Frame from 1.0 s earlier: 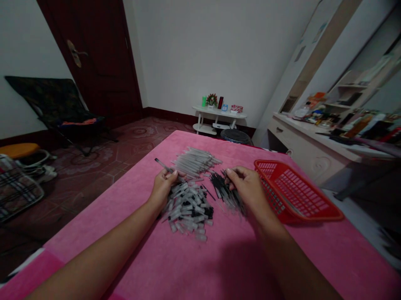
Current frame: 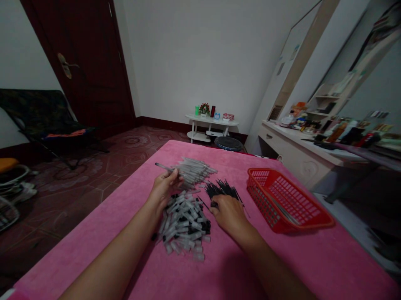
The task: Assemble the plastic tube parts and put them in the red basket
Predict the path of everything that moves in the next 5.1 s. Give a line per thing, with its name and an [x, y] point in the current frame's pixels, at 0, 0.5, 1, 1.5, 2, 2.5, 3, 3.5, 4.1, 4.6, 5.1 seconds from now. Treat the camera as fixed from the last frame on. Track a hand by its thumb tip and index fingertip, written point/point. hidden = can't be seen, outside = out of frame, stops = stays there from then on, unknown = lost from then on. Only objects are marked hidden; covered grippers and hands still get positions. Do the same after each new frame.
translucent grey pen tube: [169, 170] [174, 175] [179, 178] [183, 180] [189, 185] [189, 184] [187, 183] [186, 182] [188, 183] [192, 188] [195, 191]
left hand: [180, 170]/[179, 171] [184, 175]/[183, 176] [191, 179]/[191, 180] [194, 182]/[190, 181] [199, 186]/[196, 184] [198, 184]/[196, 183] [198, 184]/[195, 185] [197, 183]/[195, 185] [198, 184]/[194, 187] [202, 189]/[198, 190] [206, 193]/[200, 193]
right hand: [213, 208]/[213, 208] [218, 206]/[213, 201] [216, 196]/[215, 190] [214, 191]/[215, 188] [209, 193]/[208, 188] [217, 185]/[216, 187] [212, 199]/[213, 191] [210, 198]/[210, 194] [211, 195]/[209, 192] [213, 195]/[209, 198] [212, 201]/[210, 206]

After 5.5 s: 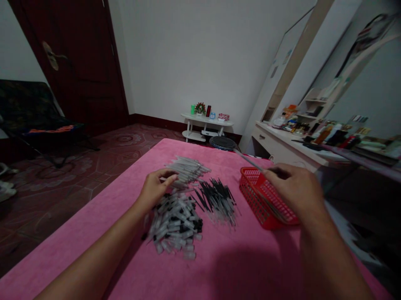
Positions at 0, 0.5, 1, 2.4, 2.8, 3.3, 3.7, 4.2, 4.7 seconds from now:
translucent grey pen tube: [252, 163] [268, 200] hidden hidden hidden hidden hidden hidden hidden
translucent grey pen tube: hidden hidden hidden hidden hidden hidden hidden [172, 180] [165, 173]
left hand: [179, 176]/[179, 174] [167, 186]/[171, 184] [166, 189]/[169, 189] [168, 185]/[177, 182] [168, 187]/[178, 184] [167, 189]/[180, 184] [171, 188]/[183, 187] [173, 182]/[179, 179] [167, 176]/[169, 172]
right hand: [263, 173]/[265, 178] [261, 189]/[273, 199] [231, 192]/[230, 193] [208, 210]/[208, 211] [209, 201]/[208, 203] [208, 202]/[207, 205] [208, 203]/[206, 205] [207, 187]/[208, 184] [202, 226]/[202, 217]

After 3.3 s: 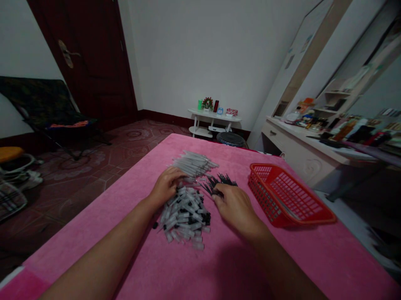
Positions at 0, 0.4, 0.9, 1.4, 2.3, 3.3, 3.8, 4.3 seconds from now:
translucent grey pen tube: hidden hidden [181, 173] [174, 167] [193, 182] [196, 186] stops
left hand: [176, 182]/[189, 178] [180, 181]/[191, 181] [182, 175]/[188, 173] [176, 170]/[178, 166] [188, 185]/[199, 184] [192, 187]/[203, 185] stops
right hand: [217, 196]/[216, 199] [217, 197]/[215, 200] [217, 181]/[217, 179] [210, 219]/[210, 211] [212, 193]/[213, 192] [211, 193]/[210, 190] [214, 187]/[213, 196] [213, 187]/[213, 200]

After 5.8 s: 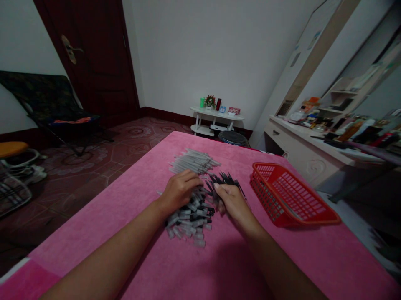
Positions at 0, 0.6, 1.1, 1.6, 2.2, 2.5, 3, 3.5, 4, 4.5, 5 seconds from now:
translucent grey pen tube: [200, 187] [189, 171] [188, 172] [191, 174] [194, 178] [200, 181] [282, 179] hidden hidden hidden hidden
left hand: [194, 185]/[204, 185] [191, 169]/[186, 164] [193, 170]/[187, 168] [195, 172]/[189, 170] [200, 179]/[192, 177] [208, 185]/[202, 179] [180, 172]/[181, 167] [179, 177]/[184, 174] [181, 181]/[183, 181] [178, 185]/[183, 184] [177, 178]/[181, 179]
right hand: [213, 185]/[213, 199] [212, 191]/[210, 187] [211, 186]/[212, 187] [213, 185]/[211, 183] [216, 190]/[215, 191] [212, 190]/[211, 195] [287, 182]/[293, 187] [276, 179]/[281, 184] [226, 198]/[226, 198] [221, 202]/[223, 202] [231, 192]/[228, 191]

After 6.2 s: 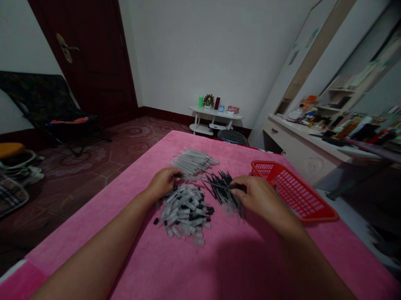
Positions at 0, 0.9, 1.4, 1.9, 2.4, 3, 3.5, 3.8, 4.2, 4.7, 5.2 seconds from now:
translucent grey pen tube: hidden [178, 169] [177, 157] [185, 161] [196, 175] [198, 179] [200, 182] stops
thin black pen refill: hidden hidden hidden [209, 190] [216, 176] [213, 179] hidden hidden hidden hidden hidden
left hand: [177, 179]/[183, 178] [176, 172]/[181, 168] [180, 170]/[180, 161] [182, 173]/[183, 153] [186, 179]/[201, 171] [185, 183]/[205, 175] [188, 184]/[207, 177] [185, 187]/[206, 183] stops
right hand: [235, 190]/[228, 189] [217, 193]/[214, 190] [218, 210]/[214, 208] [220, 204]/[216, 205] [220, 179]/[221, 178] [220, 181]/[219, 178] [220, 181]/[219, 182] [219, 183]/[220, 194] [217, 184]/[218, 185] [217, 183]/[217, 191] [217, 182]/[219, 193]

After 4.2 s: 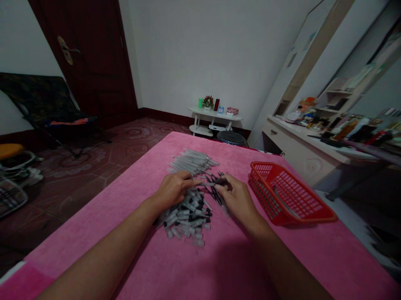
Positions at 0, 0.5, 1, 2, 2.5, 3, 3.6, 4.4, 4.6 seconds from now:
right hand: [217, 185]/[217, 186] [216, 184]/[217, 192] [216, 183]/[219, 194] [217, 207]/[212, 204] [217, 190]/[215, 192] [217, 186]/[217, 183] [219, 187]/[215, 185] [215, 184]/[216, 189] [217, 184]/[218, 193]

